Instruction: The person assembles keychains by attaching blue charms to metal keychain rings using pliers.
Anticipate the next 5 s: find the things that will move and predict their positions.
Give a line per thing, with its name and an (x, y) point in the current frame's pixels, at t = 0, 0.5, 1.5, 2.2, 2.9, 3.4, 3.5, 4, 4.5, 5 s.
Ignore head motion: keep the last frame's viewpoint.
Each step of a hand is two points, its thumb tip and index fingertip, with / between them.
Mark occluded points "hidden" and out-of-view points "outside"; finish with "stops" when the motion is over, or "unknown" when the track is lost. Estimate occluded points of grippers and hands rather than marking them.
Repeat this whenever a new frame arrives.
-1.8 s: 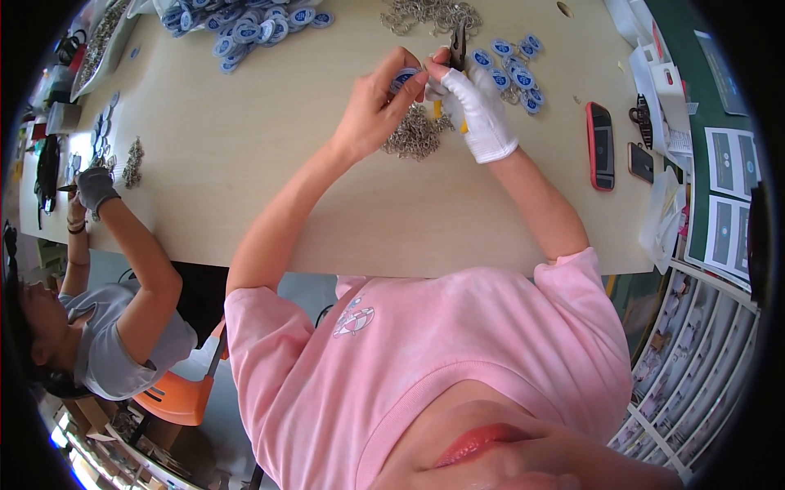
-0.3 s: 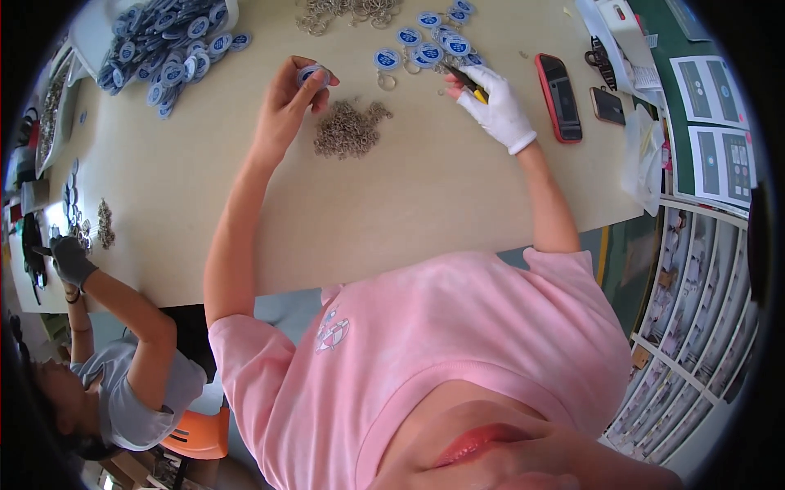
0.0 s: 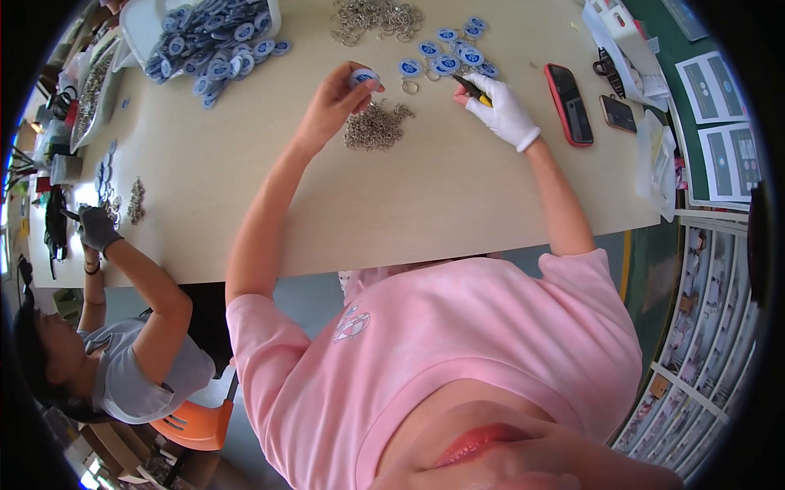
yellow-handled pliers: (471, 88) (433, 83) (423, 92) (408, 37) (399, 15) (383, 30) (382, 31) (387, 33) (407, 59) (440, 52)
round blue charm: (364, 78) (394, 107) (394, 118) (365, 101) (342, 86) (348, 84) (349, 85) (351, 83) (337, 75) (344, 76)
metal keychain ring: hidden hidden hidden hidden hidden (364, 52) (363, 54) (368, 54) (346, 68) (363, 80)
left hand: (373, 80)/(373, 81) (403, 110)/(400, 110) (413, 129)/(400, 114) (381, 101)/(382, 94) (358, 84)/(357, 73) (359, 81)/(358, 70) (360, 81)/(359, 70) (359, 80)/(360, 68) (347, 72)/(346, 55) (348, 76)/(350, 59)
right hand: (457, 99)/(459, 88) (423, 99)/(414, 76) (416, 117)/(404, 97) (398, 53)/(398, 42) (398, 22)/(400, 13) (375, 44)/(375, 50) (374, 47)/(376, 52) (377, 47)/(380, 51) (422, 73)/(405, 53) (440, 56)/(443, 38)

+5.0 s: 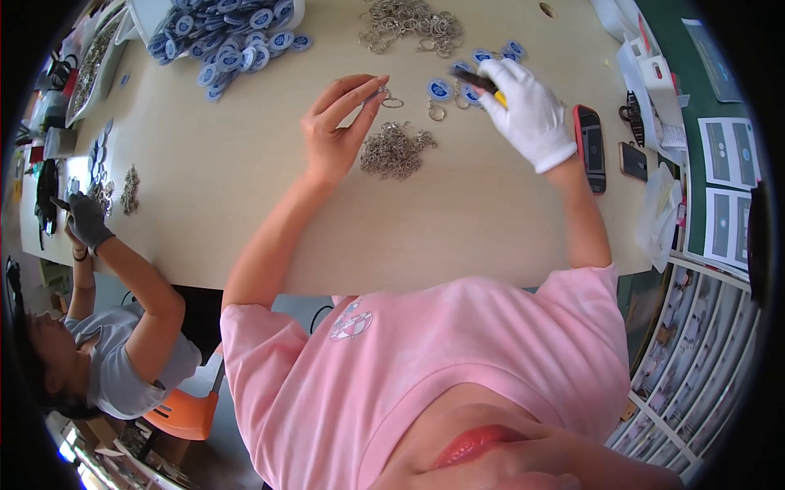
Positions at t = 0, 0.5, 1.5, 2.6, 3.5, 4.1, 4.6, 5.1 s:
yellow-handled pliers: (478, 82) (423, 93) (395, 96) (473, 105) (386, 118) (380, 121) (426, 103) (418, 113)
round blue charm: hidden hidden hidden hidden (253, 125) (270, 106) (291, 85) (345, 92)
left hand: (375, 93)/(381, 76) (380, 96)/(384, 79) (369, 94)/(365, 82) (240, 73)/(240, 57) (257, 99)/(239, 100) (261, 121)/(240, 117) (309, 90)/(304, 81) (358, 92)/(362, 83)
right hand: (478, 87)/(485, 67) (413, 109)/(450, 89) (386, 109)/(421, 98) (467, 118)/(468, 104) (392, 131)/(399, 115) (391, 133)/(396, 117) (418, 115)/(422, 101) (415, 123)/(422, 108)

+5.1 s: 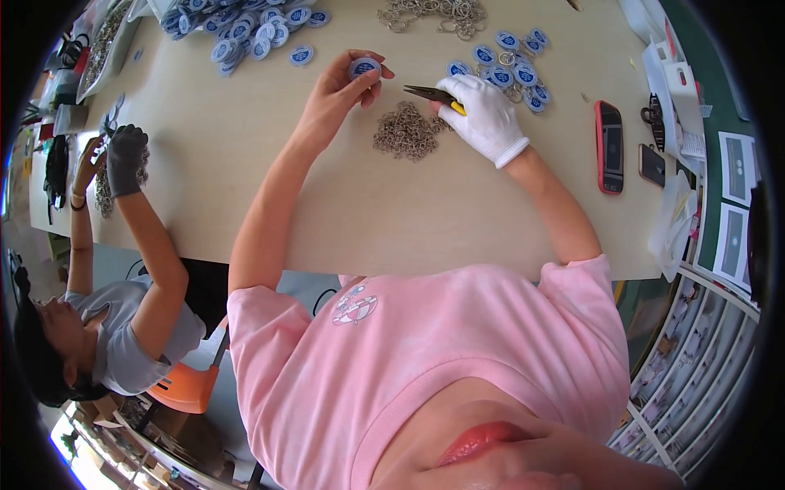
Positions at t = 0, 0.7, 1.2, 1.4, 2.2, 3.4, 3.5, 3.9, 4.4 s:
yellow-handled pliers: (438, 96) (444, 105) (465, 99) (451, 102) (455, 103) (451, 103) (455, 104) (459, 106) (464, 96)
round blue charm: (364, 70) (409, 117) (404, 112) (412, 114) (417, 124) (412, 128) (415, 129) (419, 131) (418, 120)
left hand: (378, 70)/(382, 62) (426, 128)/(417, 115) (429, 123)/(421, 117) (426, 125)/(421, 114) (438, 142)/(427, 129) (432, 144)/(432, 127) (431, 145)/(429, 129) (436, 147)/(429, 130) (435, 131)/(428, 116)
right hand: (434, 106)/(442, 91) (430, 121)/(429, 81) (444, 123)/(436, 89) (440, 120)/(434, 89) (440, 130)/(436, 97) (438, 136)/(438, 117) (439, 135)/(438, 117) (442, 138)/(437, 120) (442, 121)/(441, 104)

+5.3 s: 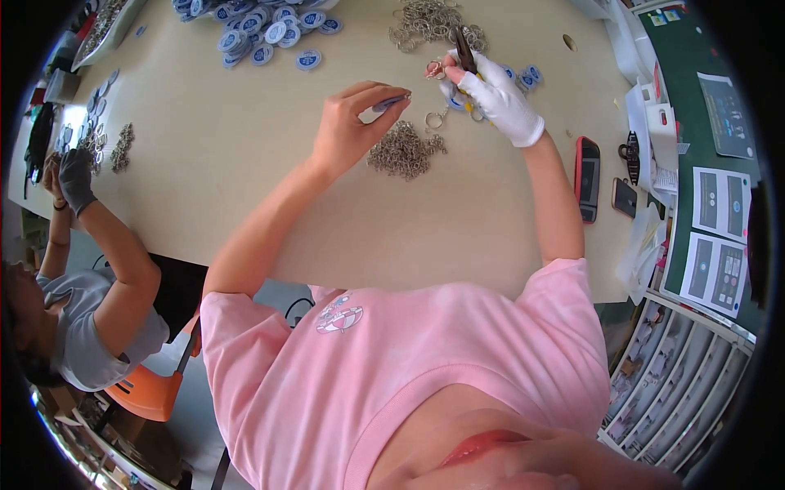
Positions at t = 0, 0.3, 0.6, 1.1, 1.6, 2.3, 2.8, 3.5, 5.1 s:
yellow-handled pliers: (466, 56) (456, 76) (444, 92) (449, 86) (454, 81) (432, 93) (423, 94) (398, 92) (421, 77)
round blue charm: (389, 103) (396, 106) (396, 105) (396, 103) (394, 102) (387, 91) (381, 90) (366, 86) (373, 94)
metal keychain ring: (434, 69) (426, 84) (420, 90) (424, 86) (429, 81) (394, 92) (369, 100) (357, 100) (395, 95)
left hand: (402, 105)/(405, 95) (408, 107)/(413, 96) (408, 107)/(411, 95) (406, 106)/(410, 92) (404, 105)/(410, 92) (393, 92)/(401, 76) (392, 93)/(390, 78) (374, 85)/(376, 71) (389, 91)/(386, 78)
right hand: (450, 68)/(443, 73) (439, 89)/(437, 77) (438, 103)/(433, 78) (438, 94)/(435, 72) (449, 93)/(442, 69) (442, 103)/(446, 81) (432, 102)/(443, 85) (420, 110)/(419, 76) (413, 96)/(421, 65)

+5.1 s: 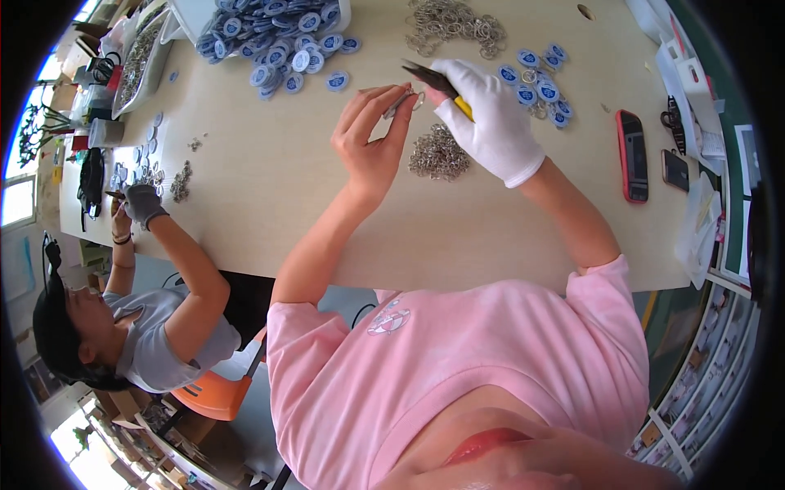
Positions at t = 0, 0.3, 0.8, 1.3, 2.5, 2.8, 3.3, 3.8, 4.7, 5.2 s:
yellow-handled pliers: (435, 81) (427, 102) (425, 107) (426, 111) (473, 116) (474, 117) (479, 115) (476, 117) (452, 35) (444, 41)
round blue charm: (337, 81) (337, 81) (337, 81) (337, 81) (380, 88) (413, 107) (443, 130) (436, 134) (403, 103) (406, 103)
left hand: (411, 100)/(405, 88) (401, 102)/(397, 89) (401, 101)/(396, 88) (405, 104)/(399, 92) (384, 95)/(386, 83) (422, 106)/(421, 99) (454, 140)/(452, 130) (454, 142)/(449, 139) (418, 103)/(417, 93) (421, 102)/(419, 92)
right hand: (433, 100)/(432, 70) (442, 120)/(442, 87) (436, 124)/(443, 100) (436, 126)/(452, 113) (472, 132)/(472, 119) (466, 130)/(466, 119) (467, 134)/(462, 102) (463, 129)/(457, 114) (442, 51)/(442, 57) (435, 58)/(437, 67)

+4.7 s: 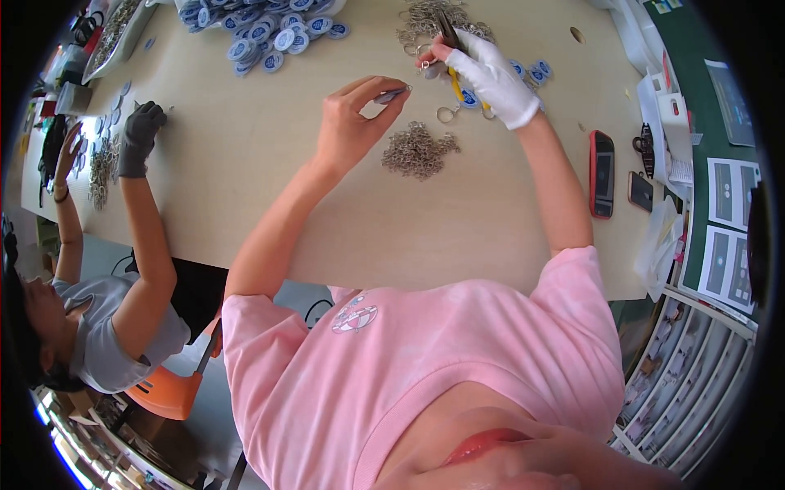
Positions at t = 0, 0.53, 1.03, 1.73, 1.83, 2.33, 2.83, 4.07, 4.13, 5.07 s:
yellow-handled pliers: (449, 34) (445, 38) (449, 34) (414, 94) (411, 95) (407, 104) (409, 106) (520, 112) (508, 118) (471, 119)
round blue charm: (388, 96) (393, 95) (396, 96) (378, 96) (377, 97) (376, 105) (377, 108) hidden hidden hidden
metal keychain ring: (428, 67) (423, 77) (426, 73) (393, 101) (392, 100) (391, 112) (393, 114) hidden hidden hidden
left hand: (401, 97)/(402, 87) (405, 97)/(406, 86) (406, 96)/(407, 87) (388, 96)/(386, 81) (387, 97)/(384, 81) (384, 101)/(379, 87) (387, 103)/(382, 92) (282, 50)/(278, 31) (276, 50)/(275, 32) (403, 94)/(404, 93)
right hand: (436, 48)/(434, 54) (433, 54)/(431, 64) (436, 48)/(433, 57) (426, 110)/(425, 82) (426, 110)/(425, 84) (427, 113)/(430, 90) (434, 110)/(433, 97) (514, 122)/(517, 107) (498, 124)/(500, 110) (457, 136)/(460, 133)

